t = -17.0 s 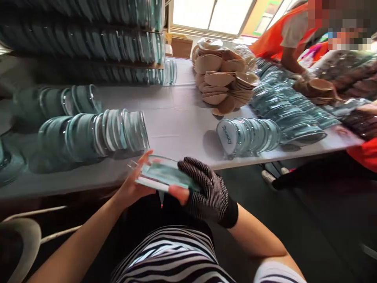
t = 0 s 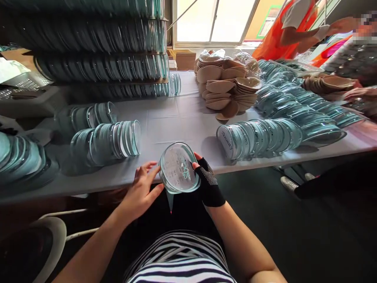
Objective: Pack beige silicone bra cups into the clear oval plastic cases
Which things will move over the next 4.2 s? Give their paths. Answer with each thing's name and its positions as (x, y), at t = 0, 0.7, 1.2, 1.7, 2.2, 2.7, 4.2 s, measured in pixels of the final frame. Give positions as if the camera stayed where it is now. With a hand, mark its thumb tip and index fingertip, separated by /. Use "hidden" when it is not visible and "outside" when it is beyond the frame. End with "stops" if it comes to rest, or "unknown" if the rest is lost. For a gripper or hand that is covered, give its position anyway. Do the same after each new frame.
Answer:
clear oval plastic case: (180, 168) (175, 185) (172, 185) (179, 186) (177, 182) (172, 180) (174, 190)
left hand: (161, 184)/(162, 167) (167, 181)/(184, 175) (159, 171)/(173, 161) (164, 169)/(184, 170) (166, 171)/(182, 172) (167, 177)/(177, 169) (170, 176)/(179, 165)
right hand: (195, 162)/(194, 154) (180, 168)/(179, 161) (179, 181)/(179, 155) (204, 156)/(199, 163) (183, 203)/(175, 184) (169, 208)/(168, 182) (187, 168)/(166, 154)

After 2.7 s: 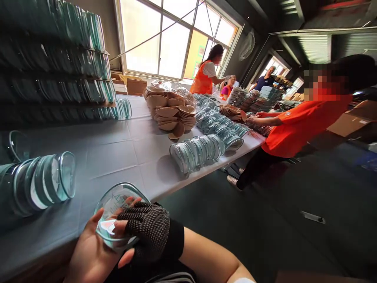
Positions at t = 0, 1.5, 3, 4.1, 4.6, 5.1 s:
clear oval plastic case: (122, 215) (124, 227) (128, 229) (114, 233) (123, 236) (112, 226)
left hand: (115, 213)/(128, 198) (117, 210)/(130, 193) (114, 229)/(138, 204) (118, 238)/(126, 211) unknown
right hand: (117, 255)/(114, 220) (136, 194)/(111, 185) (161, 169)/(145, 176) (110, 216)/(118, 184) (117, 194)/(125, 199) (135, 201)/(124, 190)

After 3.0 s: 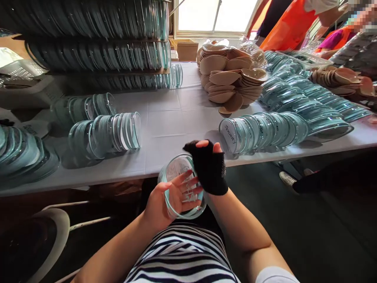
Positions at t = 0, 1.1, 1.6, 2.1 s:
clear oval plastic case: (183, 187) (170, 185) (175, 189) (169, 179)
left hand: (172, 182)/(189, 170) (171, 189)/(178, 171) unknown
right hand: (219, 143)/(201, 146) (170, 171)/(174, 147) (173, 156)/(177, 162) (190, 166)/(178, 154)

